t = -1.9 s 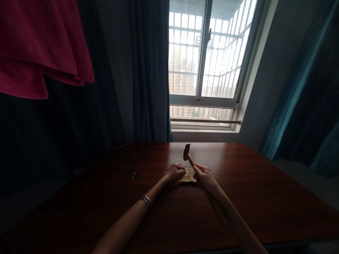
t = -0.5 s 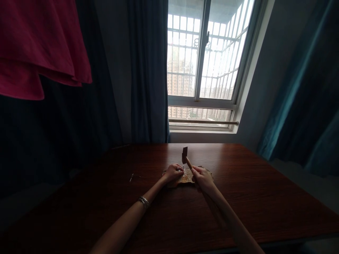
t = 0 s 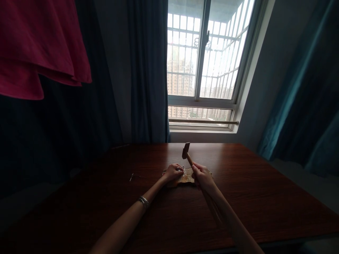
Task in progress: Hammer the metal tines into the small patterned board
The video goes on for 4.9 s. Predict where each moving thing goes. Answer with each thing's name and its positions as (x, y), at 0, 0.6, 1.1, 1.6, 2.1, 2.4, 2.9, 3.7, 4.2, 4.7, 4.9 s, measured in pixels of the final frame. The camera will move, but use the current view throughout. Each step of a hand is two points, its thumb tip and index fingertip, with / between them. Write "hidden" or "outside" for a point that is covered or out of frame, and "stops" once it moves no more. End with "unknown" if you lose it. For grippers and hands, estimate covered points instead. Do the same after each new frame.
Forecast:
wooden-handled hammer: (191, 162) (190, 168) (190, 163) (191, 162) (189, 165) (190, 167) (191, 164) (184, 156) (185, 157) (188, 159) (187, 159)
right hand: (192, 166)/(189, 168) (191, 170)/(188, 172) (192, 168)/(188, 170) (192, 167)/(189, 167) (191, 170)/(187, 172) (192, 172)/(188, 172) (189, 168)/(188, 167) (182, 165)/(183, 162) (184, 165)/(184, 163) (185, 169)/(186, 164) (184, 169)/(186, 164)

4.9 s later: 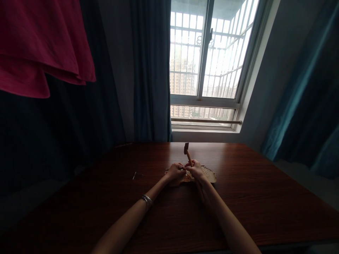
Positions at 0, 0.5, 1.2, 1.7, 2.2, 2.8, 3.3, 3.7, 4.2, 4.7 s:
wooden-handled hammer: (190, 158) (189, 159) (191, 158) (193, 157) (196, 162) stops

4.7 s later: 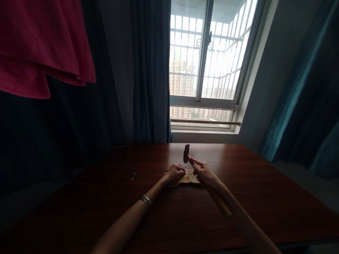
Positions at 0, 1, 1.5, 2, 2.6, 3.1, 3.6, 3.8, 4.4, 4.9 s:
wooden-handled hammer: (193, 164) (192, 166) (193, 161) (193, 161) (193, 164) (192, 163) (191, 167) (202, 160) (210, 170) (204, 173)
right hand: (193, 165)/(190, 157) (192, 164)/(190, 157) (192, 163)/(190, 154) (193, 164)/(191, 155) (193, 163)/(191, 156) (191, 164)/(190, 157) (191, 168)/(190, 160) (201, 165)/(201, 161) (208, 169)/(208, 174) (204, 181)/(205, 177)

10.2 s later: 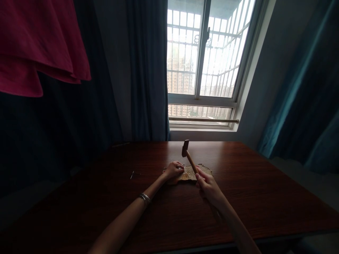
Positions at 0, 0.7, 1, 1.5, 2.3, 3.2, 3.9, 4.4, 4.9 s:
wooden-handled hammer: (193, 164) (193, 168) (192, 170) (194, 169) hidden (193, 167) (191, 172) (195, 167) (195, 161)

